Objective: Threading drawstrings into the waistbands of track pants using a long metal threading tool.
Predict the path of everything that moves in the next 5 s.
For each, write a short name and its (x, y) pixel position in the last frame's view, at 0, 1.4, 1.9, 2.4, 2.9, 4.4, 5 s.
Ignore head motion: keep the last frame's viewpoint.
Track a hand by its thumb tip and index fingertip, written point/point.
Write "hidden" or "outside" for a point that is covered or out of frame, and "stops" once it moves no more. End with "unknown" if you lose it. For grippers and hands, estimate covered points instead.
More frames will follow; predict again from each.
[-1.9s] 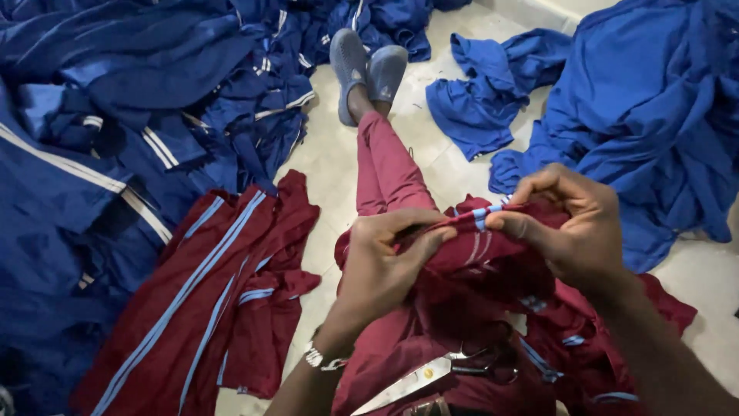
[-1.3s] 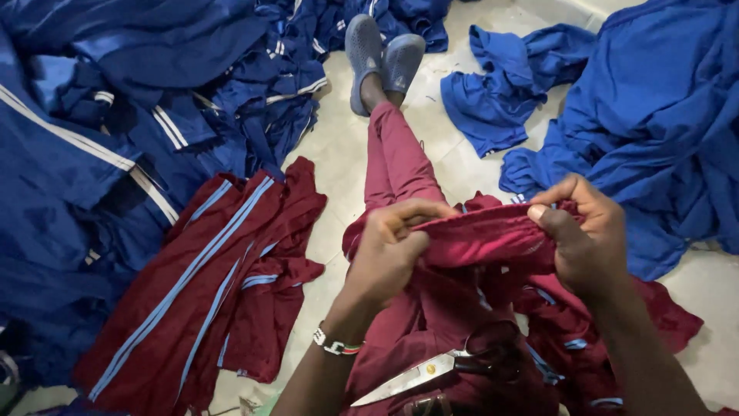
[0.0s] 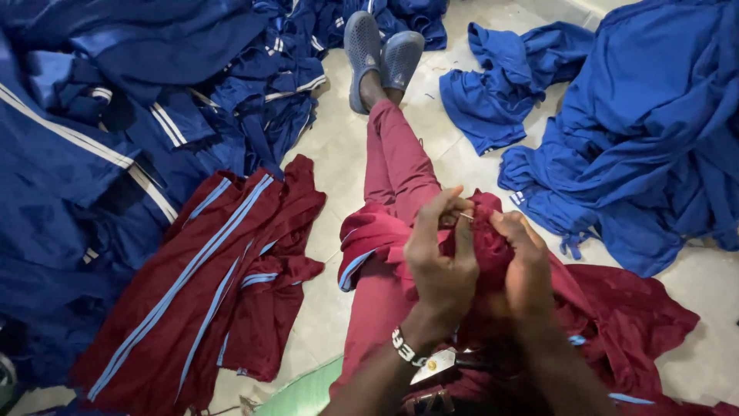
maroon track pants with light blue stripes: (479, 254) (469, 247) (452, 279) (449, 283) (478, 301) (469, 297) (469, 314)
long metal threading tool: (464, 215) hidden (494, 220) (507, 205) (526, 205) (490, 199) (500, 181)
thin maroon drawstring: hidden hidden hidden (499, 247) (512, 239) (461, 217) (463, 225)
left hand: (464, 211)/(454, 184) (482, 287)/(475, 299) (486, 341)/(480, 358) (488, 368)/(465, 376) (500, 249)/(509, 241) (464, 205)/(484, 213) (486, 231)/(477, 213)
right hand: (495, 214)/(496, 230) (561, 147)/(541, 173) (501, 160)/(500, 192) (533, 126)/(525, 160) (560, 120)/(542, 165) (553, 139)/(526, 169) (560, 149)/(545, 167)

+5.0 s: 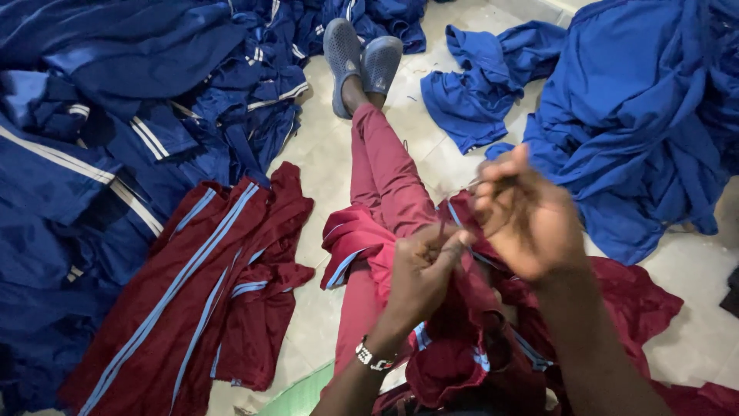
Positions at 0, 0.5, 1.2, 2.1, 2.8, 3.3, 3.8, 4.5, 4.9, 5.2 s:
maroon track pants with light blue stripes: (453, 318) (421, 298) (432, 274) (443, 272) (419, 220) (468, 247) (452, 249) stops
large metal scissors: (395, 379) (395, 379) (395, 379) (395, 379) (395, 379) (395, 379) (417, 379) (423, 387) (426, 310) (381, 281)
thin maroon drawstring: (443, 229) (365, 252) hidden hidden hidden hidden (403, 224) (368, 236) (359, 257) hidden
left hand: (465, 234)/(457, 216) (370, 238)/(372, 232) (415, 253)/(406, 239) (435, 224)/(414, 199) (326, 122)/(334, 115) (423, 181)/(417, 196) (390, 212)/(398, 228) (357, 253)/(357, 261) (351, 263)/(352, 274) (361, 265)/(367, 277)
right hand: (532, 151)/(518, 169) (441, 289)/(466, 285) (447, 231)/(480, 230) (459, 208)/(474, 206) (501, 316)/(502, 327) (561, 317)/(526, 323) (492, 349)/(471, 341) (497, 382)/(498, 370) (469, 334)/(487, 327) (406, 318)/(433, 290)

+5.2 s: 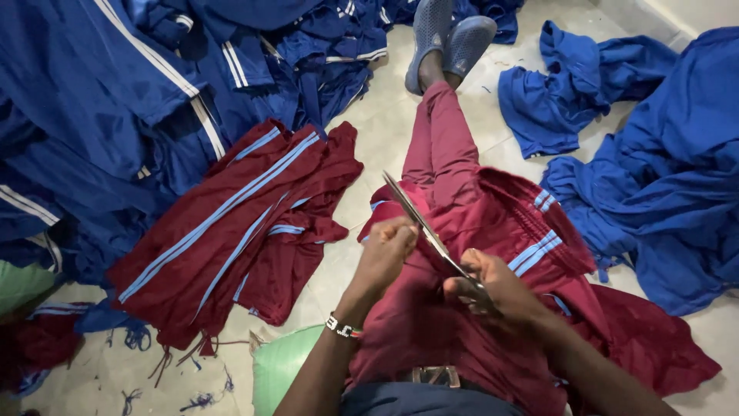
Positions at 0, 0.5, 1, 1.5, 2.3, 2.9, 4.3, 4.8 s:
maroon track pants with light blue stripes: (502, 231) (502, 231) (505, 246) (356, 83) (210, 205) stops
large metal scissors: (436, 243) (455, 352) stops
long metal threading tool: hidden hidden (531, 308) hidden hidden (486, 215) (485, 176) (481, 177)
thin maroon drawstring: hidden hidden hidden hidden hidden (444, 221) (477, 215) (470, 216)
left hand: (410, 229)/(414, 240) (453, 226)/(457, 234) (540, 244)/(553, 187) (351, 109)/(357, 108) (470, 244)/(467, 225) (458, 224)/(462, 217) (484, 183)/(482, 177) (486, 182)/(481, 180)
right hand: (442, 289)/(475, 271) (521, 396)/(525, 359) (489, 289)/(503, 306) (553, 258)/(547, 277) (542, 171)/(546, 197) (524, 192)/(520, 201) (492, 172)/(482, 181) (493, 182)/(485, 183)

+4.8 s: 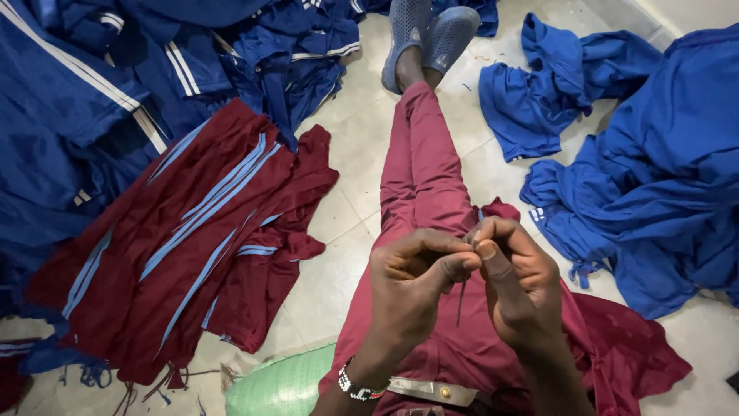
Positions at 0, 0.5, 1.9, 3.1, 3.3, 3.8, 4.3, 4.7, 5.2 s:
maroon track pants with light blue stripes: (577, 324) (577, 324) (577, 324) (577, 324) (577, 324) (539, 274) (670, 102) (615, 127) (430, 200)
long metal threading tool: (471, 238) (473, 244) hidden hidden (522, 285) (654, 225) outside (679, 160) (484, 208)
left hand: (478, 256)/(472, 251) (478, 260)/(473, 256) (489, 273)/(483, 264) (484, 284)/(500, 262) (493, 298)/(496, 262) (461, 283)/(466, 270) (452, 209)/(470, 202) (393, 85)/(389, 66) (431, 155)/(425, 156)
right hand: (486, 247)/(475, 244) (483, 251)/(475, 252) (491, 264)/(477, 256) (492, 277)/(474, 272) (556, 281)/(555, 306) (565, 285)/(582, 293) outside outside (473, 208)/(510, 206)

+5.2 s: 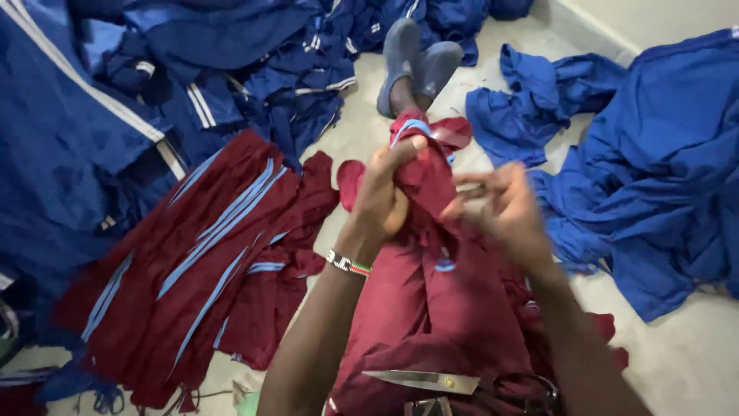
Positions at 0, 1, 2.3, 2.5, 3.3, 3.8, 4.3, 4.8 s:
maroon track pants with light blue stripes: (425, 191) (474, 238) (467, 271) (467, 278) (487, 267) (484, 273) (471, 266) (468, 273)
long metal threading tool: (471, 191) (532, 114) (480, 236) (469, 245) (516, 238) hidden hidden hidden
left hand: (422, 148)/(417, 150) (447, 228)/(464, 160) (467, 277)/(488, 223) (456, 265)/(479, 233) (461, 258)/(467, 242) (457, 254)/(459, 245) (423, 269)/(454, 256) (443, 261)/(447, 251)
right hand: (461, 190)/(494, 188) (523, 153)/(570, 160) (500, 217)/(501, 230) (486, 229)/(489, 241) (512, 202)/(500, 226) (496, 233)/(505, 236) (498, 242)/(495, 243) (463, 252)/(468, 249)

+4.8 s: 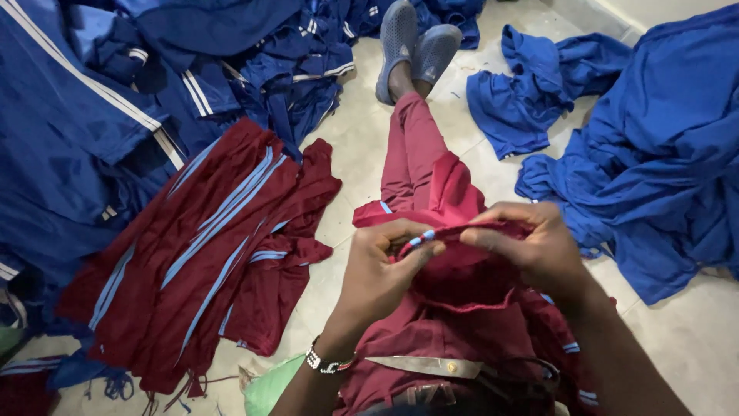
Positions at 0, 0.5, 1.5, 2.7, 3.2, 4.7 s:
maroon track pants with light blue stripes: (462, 260) (471, 258) (468, 254) (468, 250) (480, 232) (482, 239)
left hand: (440, 249)/(443, 239) (482, 254)/(455, 262) (448, 240)/(462, 211) (467, 244)/(466, 245) (491, 232)/(460, 264) (458, 224)/(455, 216)
right hand: (460, 240)/(465, 237) (485, 215)/(471, 244) (462, 225)/(465, 212) (474, 209)/(471, 218) (583, 198)/(567, 212) (507, 206)/(499, 196)

